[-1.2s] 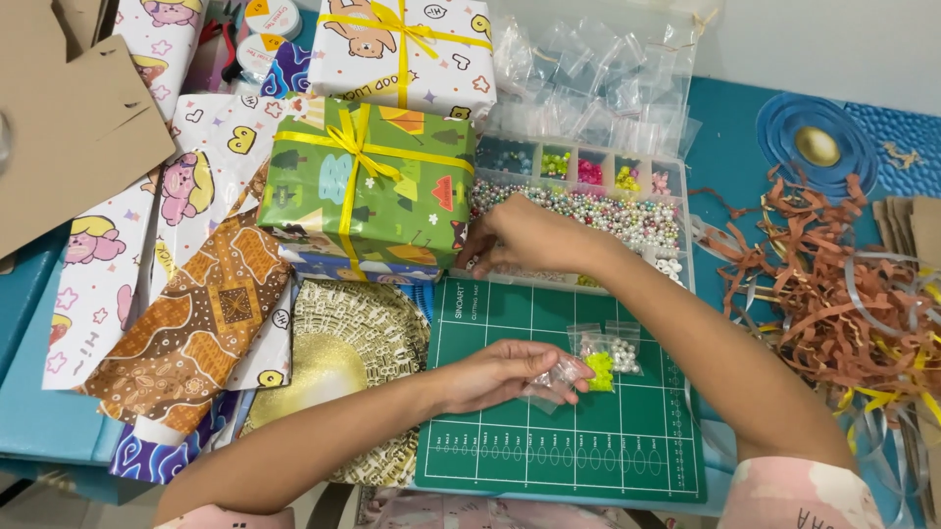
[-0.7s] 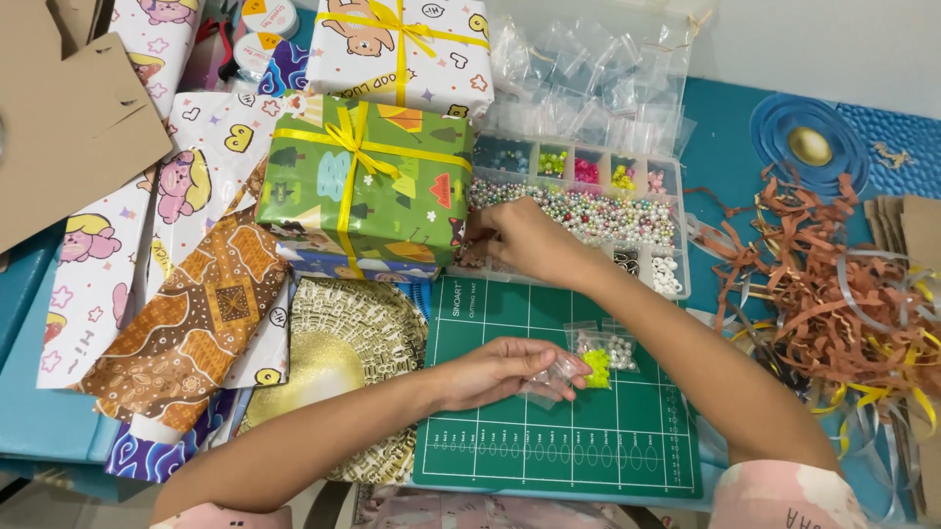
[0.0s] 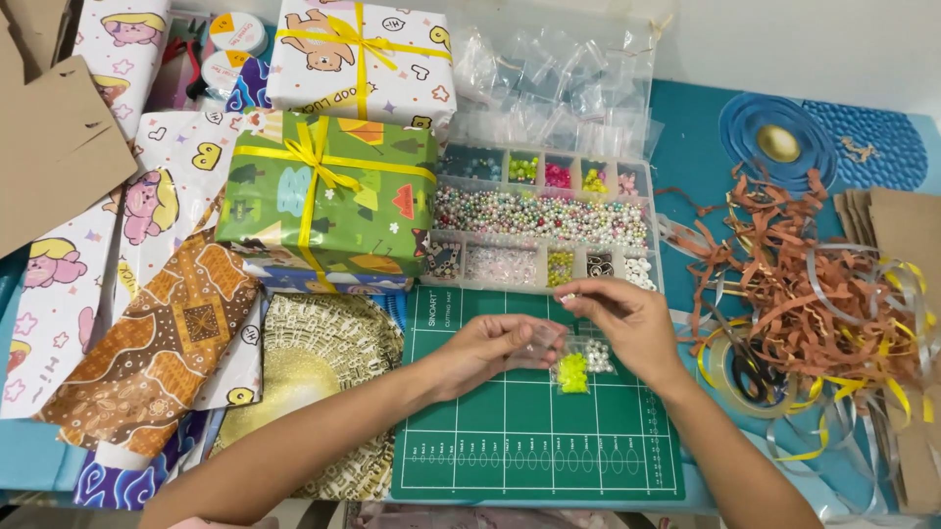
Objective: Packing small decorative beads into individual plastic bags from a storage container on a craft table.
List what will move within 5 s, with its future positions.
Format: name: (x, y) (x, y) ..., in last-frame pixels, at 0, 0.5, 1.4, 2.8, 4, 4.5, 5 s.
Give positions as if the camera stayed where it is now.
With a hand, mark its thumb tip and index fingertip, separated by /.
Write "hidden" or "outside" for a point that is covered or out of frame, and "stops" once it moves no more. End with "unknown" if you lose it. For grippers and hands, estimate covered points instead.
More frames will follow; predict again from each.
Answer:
pinch of small white letter beads: (566, 298) (556, 327) (567, 321) (561, 318) (553, 324) (561, 319) (560, 327)
right hand: (564, 300)/(556, 290) (565, 327)/(550, 320) (564, 326)/(559, 312) (573, 315)/(554, 306) (565, 324)/(549, 314) (566, 322)/(557, 299) (561, 329)/(553, 307)

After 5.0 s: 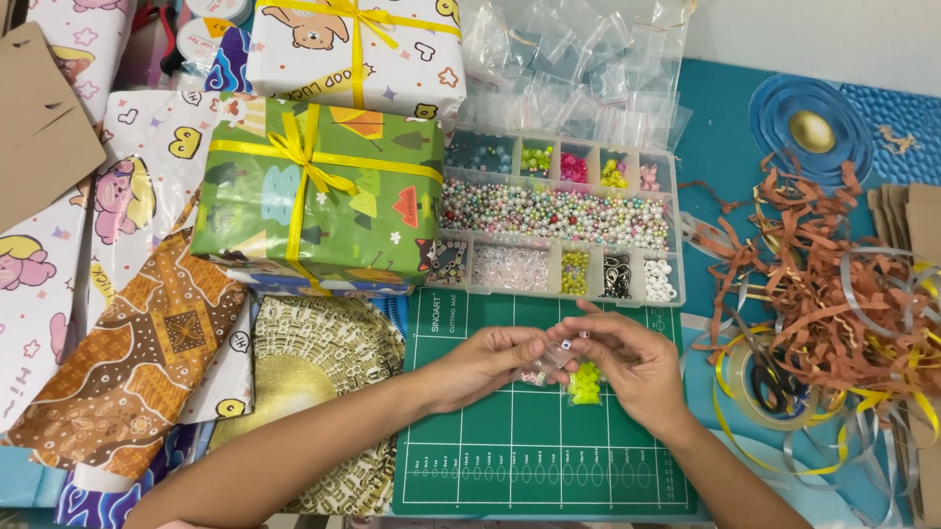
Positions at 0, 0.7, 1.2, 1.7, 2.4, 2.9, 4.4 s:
right hand: (572, 344)/(563, 321) (576, 340)/(558, 288) (511, 291)/(503, 277) (485, 264)/(494, 258) (576, 336)/(566, 330) (572, 342)/(565, 335) (472, 293)/(483, 282)

